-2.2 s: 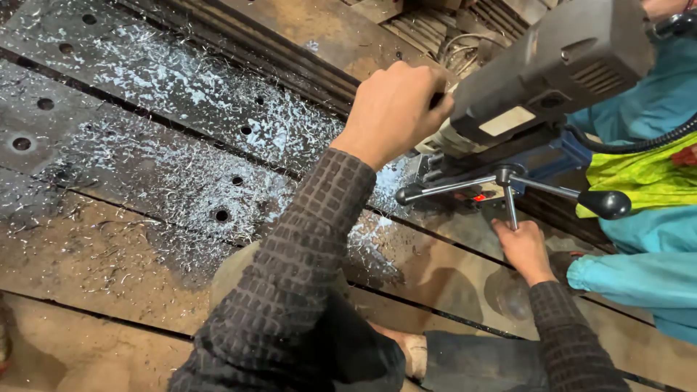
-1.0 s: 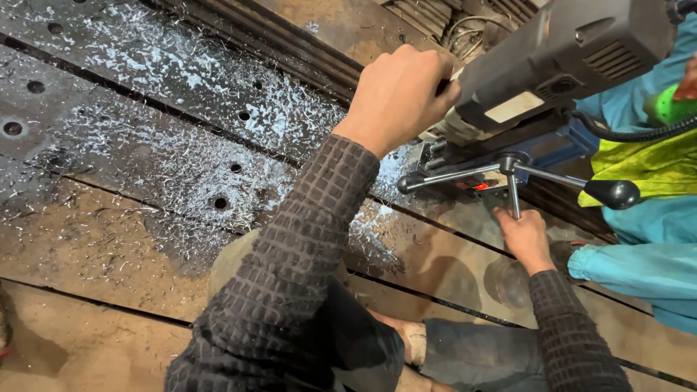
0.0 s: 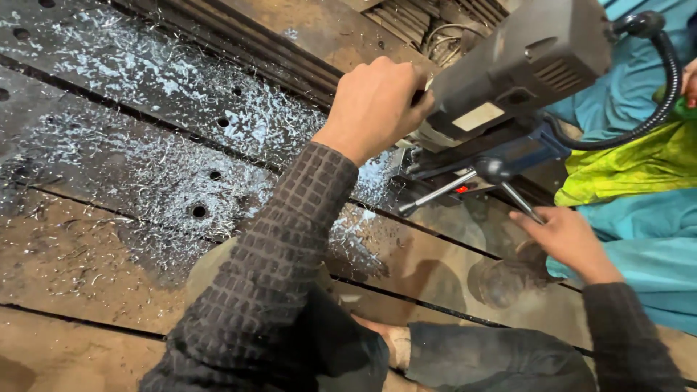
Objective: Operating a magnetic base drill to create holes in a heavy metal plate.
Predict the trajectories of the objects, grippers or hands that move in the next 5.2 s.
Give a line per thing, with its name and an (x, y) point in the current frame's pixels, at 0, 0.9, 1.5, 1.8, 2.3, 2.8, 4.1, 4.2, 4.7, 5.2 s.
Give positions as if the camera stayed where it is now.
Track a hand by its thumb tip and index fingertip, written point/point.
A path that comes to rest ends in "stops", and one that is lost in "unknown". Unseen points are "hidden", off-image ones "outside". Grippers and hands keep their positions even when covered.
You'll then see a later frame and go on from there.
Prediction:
magnetic base drill with three-spoke feed handle: (490, 128) (487, 145) (497, 135) (500, 134) (496, 141) (499, 145) (455, 143) (454, 142) (449, 143) (445, 145)
left hand: (431, 98)/(413, 95) (426, 203)/(412, 189) (423, 163)/(411, 187) (388, 130)/(384, 159) (371, 137)/(368, 138) (430, 178)/(391, 192) (397, 195)/(381, 192) (395, 195)/(379, 193) (391, 196)/(373, 197) (404, 206)/(386, 198)
right hand: (515, 218)/(527, 230) (615, 204)/(564, 219) (609, 199)/(575, 233) (605, 201)/(570, 233) (602, 201)/(574, 237) (639, 201)/(560, 207) (468, 214)/(460, 240) (467, 213)/(460, 239) (461, 212)/(458, 239) (458, 210)/(454, 237)

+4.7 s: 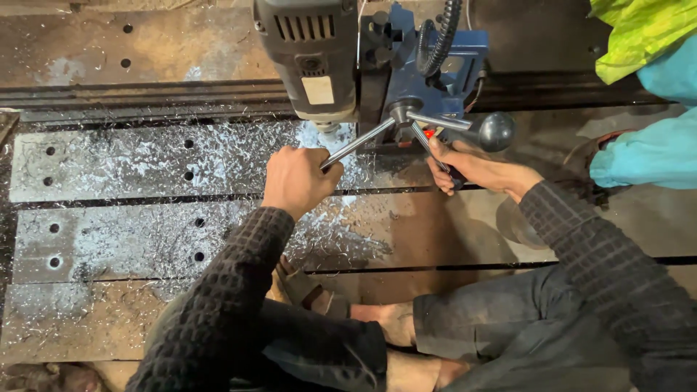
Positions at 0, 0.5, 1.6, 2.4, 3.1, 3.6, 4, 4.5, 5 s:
magnetic base drill with three-spoke feed handle: (376, 76) (373, 80) (376, 75) (370, 81) (401, 65) (387, 58) (371, 61) (373, 65) (402, 53)
left hand: (336, 166)/(322, 173) (350, 170)/(336, 168) (346, 163)/(328, 161) (354, 178)/(335, 178) (421, 116)/(405, 125) (531, 168)/(536, 158) (440, 215)/(430, 204) (447, 232)/(434, 215) (455, 277)/(444, 271)
right hand: (430, 143)/(446, 172) (428, 142)/(444, 171) (433, 140)/(430, 162) (446, 160)/(453, 159) (495, 143)/(490, 149) (516, 124)/(509, 132) (457, 173)/(436, 160) (461, 175)/(418, 147) (444, 170)/(454, 185)

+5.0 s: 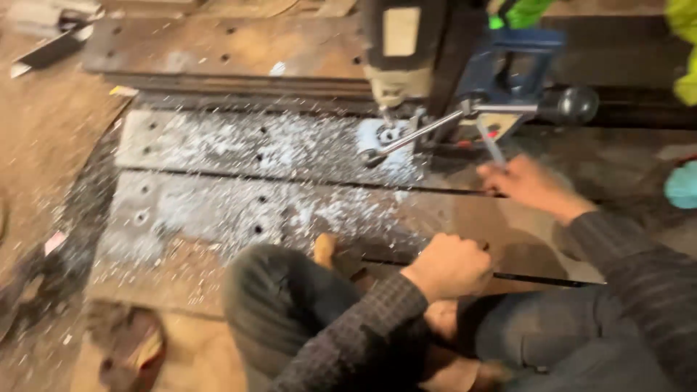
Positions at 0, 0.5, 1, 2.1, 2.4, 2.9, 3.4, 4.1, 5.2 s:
magnetic base drill with three-spoke feed handle: (452, 65) (440, 81) (440, 85) (453, 84) (455, 87) (453, 83) (448, 85) (446, 102) (445, 111)
left hand: (484, 271)/(474, 266) (365, 183)/(350, 156) (399, 188)/(387, 172) (391, 166)/(378, 167) (391, 167)/(380, 167) (400, 169)/(387, 173) (386, 170)/(374, 170) (388, 180)/(376, 179) (385, 146)/(374, 128)
right hand: (481, 175)/(490, 191) (493, 180)/(517, 147) (490, 162)/(511, 142) (485, 153)/(515, 133) (513, 152)/(523, 141) (500, 165)/(514, 129) (487, 189)/(512, 146) (486, 193)/(512, 150) (467, 189)/(507, 154)

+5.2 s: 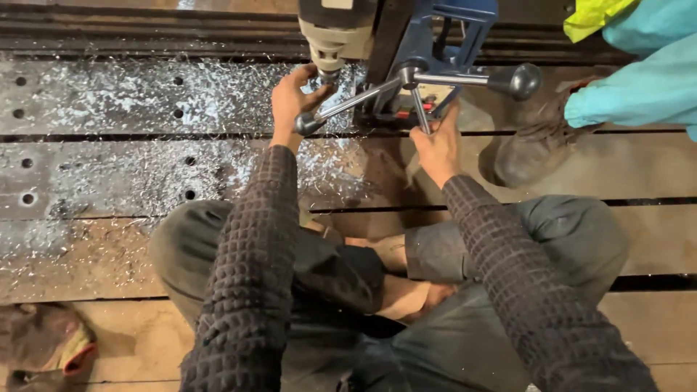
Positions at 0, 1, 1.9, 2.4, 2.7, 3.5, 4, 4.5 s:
magnetic base drill with three-spoke feed handle: (392, 46) (393, 47) (395, 51) (398, 53) (397, 54) (397, 58) stops
left hand: (331, 89)/(317, 69) (326, 107)/(316, 78) (296, 86)/(294, 67) (321, 106)/(320, 87) (326, 93)/(323, 67) (339, 102)/(327, 77) (337, 106)/(320, 76) (342, 103)/(335, 83)

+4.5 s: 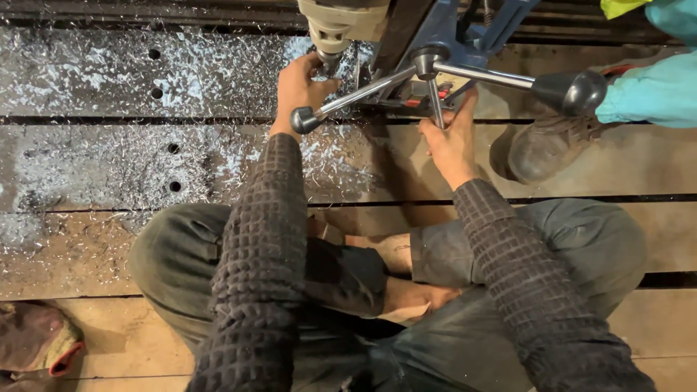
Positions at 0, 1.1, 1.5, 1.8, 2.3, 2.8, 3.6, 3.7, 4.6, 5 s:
magnetic base drill with three-spoke feed handle: (405, 37) (404, 45) (398, 50) (397, 69) (392, 53) (397, 40) (391, 43) (390, 41) stops
left hand: (339, 83)/(331, 59) (206, 48)/(212, 28) (270, 41)/(283, 42) (341, 95)/(339, 82) (305, 65)/(301, 58) (341, 44)/(325, 23) (343, 46)/(320, 27) (342, 48)/(321, 23) (387, 112)/(363, 72) (390, 117)/(389, 70)
right hand: (426, 122)/(467, 79) (428, 125)/(477, 80) (472, 115)/(498, 71) (512, 93)/(532, 52) (481, 118)/(511, 56) (491, 92)/(494, 18) (497, 87)/(494, 9) (497, 88)/(493, 11) (426, 95)/(458, 21) (420, 97)/(450, 25)

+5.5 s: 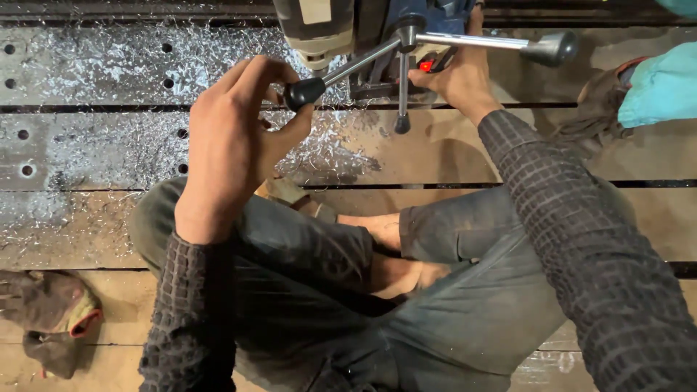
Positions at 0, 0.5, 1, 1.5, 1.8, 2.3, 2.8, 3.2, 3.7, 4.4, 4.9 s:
magnetic base drill with three-spoke feed handle: (377, 33) (373, 32) (373, 17) (381, 13) (375, 19) (388, 25) (371, 30) stops
left hand: (307, 105)/(288, 81) (323, 104)/(289, 70) (481, 77)/(515, 14) (540, 93)/(553, 66) (520, 86)/(576, 24) (337, 80)/(312, 63) (344, 87)/(320, 91) (356, 96)/(326, 88) (358, 97)/(334, 85) (353, 96)/(330, 90) (351, 88)/(326, 94)
right hand: (410, 75)/(474, 1) (431, 81)/(450, 12) (529, 16)/outside (525, 34)/(505, 41) (506, 62)/(496, 44) outside outside/(539, 63) outside/(545, 60) outside/(543, 55) outside/(542, 53) outside/(531, 46)

